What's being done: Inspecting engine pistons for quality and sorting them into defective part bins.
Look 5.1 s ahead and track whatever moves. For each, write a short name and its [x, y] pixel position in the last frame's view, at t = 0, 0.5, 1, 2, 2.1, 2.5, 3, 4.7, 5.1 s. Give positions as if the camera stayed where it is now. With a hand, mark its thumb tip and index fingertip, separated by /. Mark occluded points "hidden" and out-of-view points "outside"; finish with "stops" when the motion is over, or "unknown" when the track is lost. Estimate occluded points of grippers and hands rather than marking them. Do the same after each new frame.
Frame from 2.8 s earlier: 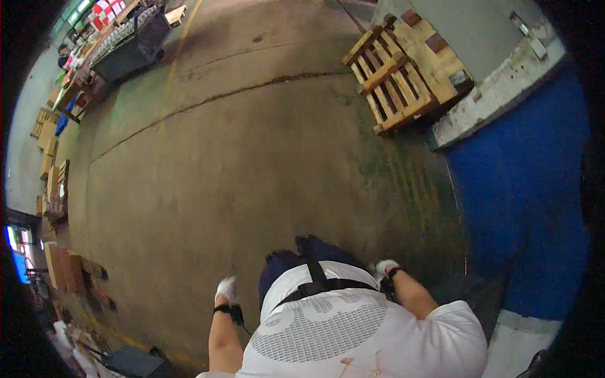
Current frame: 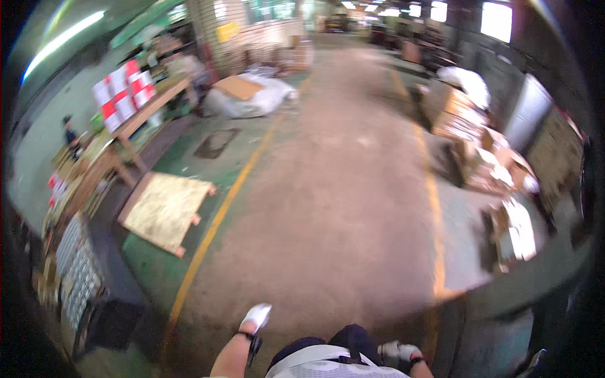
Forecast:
silver metal engine piston: [389, 352] [408, 248] [396, 190] [364, 113] [364, 112] [365, 101] [339, 81] [292, 51] [275, 44]
left hand: [273, 310]/[270, 313] [285, 284]/[286, 290] [304, 180]/[302, 180] [304, 122]/[302, 123] [306, 103]/[306, 104] [301, 95]/[300, 98] [294, 97]/[296, 100] [279, 81]/[279, 83] [282, 78]/[281, 81]
right hand: [395, 348]/[397, 346] [407, 237]/[408, 238] [396, 187]/[398, 190] [362, 112]/[364, 114] [363, 110]/[367, 114] [356, 104]/[359, 107] [337, 81]/[339, 83] [293, 50]/[293, 51] [276, 41]/[276, 43]

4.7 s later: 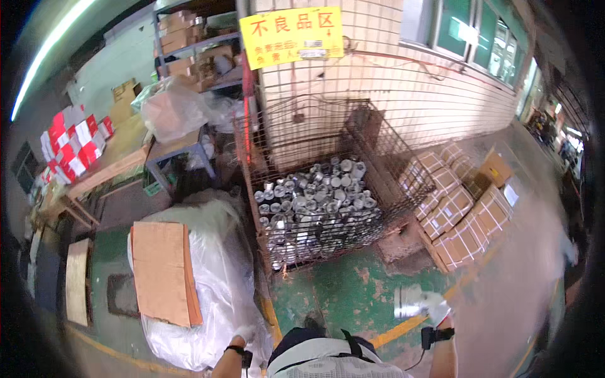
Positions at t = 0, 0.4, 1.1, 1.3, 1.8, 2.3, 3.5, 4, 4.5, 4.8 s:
silver metal engine piston: [408, 301] [386, 205] [333, 206] [334, 201] hidden hidden hidden hidden hidden hidden
left hand: [256, 332]/[254, 334] [259, 343]/[256, 339] [274, 348]/[278, 350] [284, 359]/[288, 362] outside outside unknown
right hand: [415, 303]/[414, 300] [401, 197]/[397, 199] [328, 200]/[331, 200] [330, 195]/[330, 197] [307, 184]/[305, 187] [263, 335]/[268, 327] outside outside outside outside

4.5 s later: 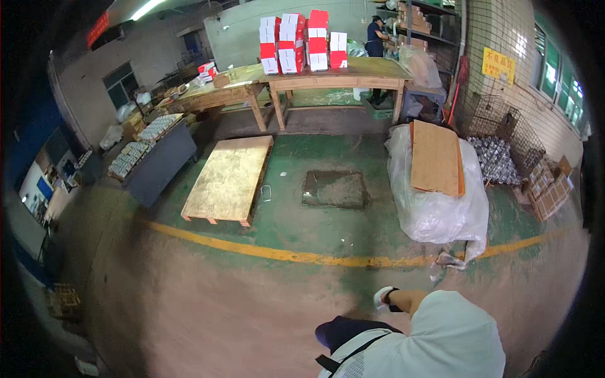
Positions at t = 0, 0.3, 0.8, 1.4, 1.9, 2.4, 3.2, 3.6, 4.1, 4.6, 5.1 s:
left hand: outside [218, 353]/[226, 357] [166, 342]/[174, 348] [112, 292]/[118, 296] [104, 265]/[105, 269] [88, 274]/[92, 277] [80, 250]/[82, 251] [74, 240]/[76, 241] [70, 232]/[71, 234] [64, 224]/[65, 225] [64, 224]/[65, 225]
right hand: [378, 306]/[379, 303] [347, 303]/[348, 302] [192, 265]/[199, 264] [184, 274]/[190, 275] [127, 246]/[131, 246] [123, 252]/[129, 252] [97, 218]/[101, 218] [109, 217]/[112, 216] [84, 200]/[86, 200] [86, 204]/[88, 204] [77, 196]/[79, 196]

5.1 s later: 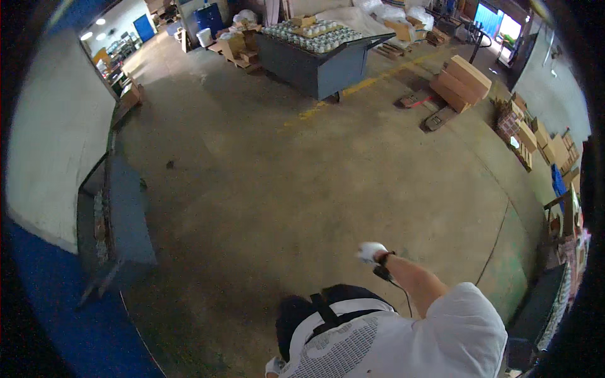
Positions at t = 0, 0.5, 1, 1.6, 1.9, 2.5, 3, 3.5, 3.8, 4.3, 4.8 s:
left hand: [279, 355]/[277, 350] [213, 263]/[212, 262] [187, 173]/[190, 169] [186, 145]/[187, 145] [180, 111]/[182, 113] [181, 107]/[182, 111] [162, 82]/[163, 84] [165, 79]/[166, 80] [156, 69]/[156, 70] [156, 68]/[156, 69] [150, 66]/[150, 68]
right hand: [356, 257]/[362, 255] [305, 211]/[312, 212] [288, 173]/[292, 174] [244, 111]/[252, 114] [259, 111]/[266, 113] [212, 61]/[216, 62] [211, 66]/[215, 67] [181, 52]/[184, 54] [192, 58]/[196, 58] [180, 52]/[182, 52] [170, 52]/[173, 53]

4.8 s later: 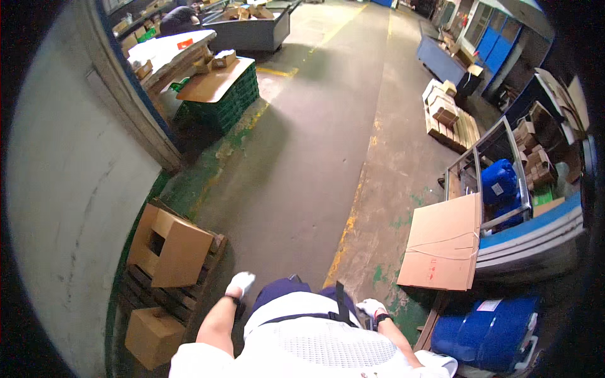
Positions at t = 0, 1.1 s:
left hand: [257, 279]/[255, 279] [310, 117]/[306, 123]
right hand: [360, 306]/[364, 308] [384, 134]/[387, 139]

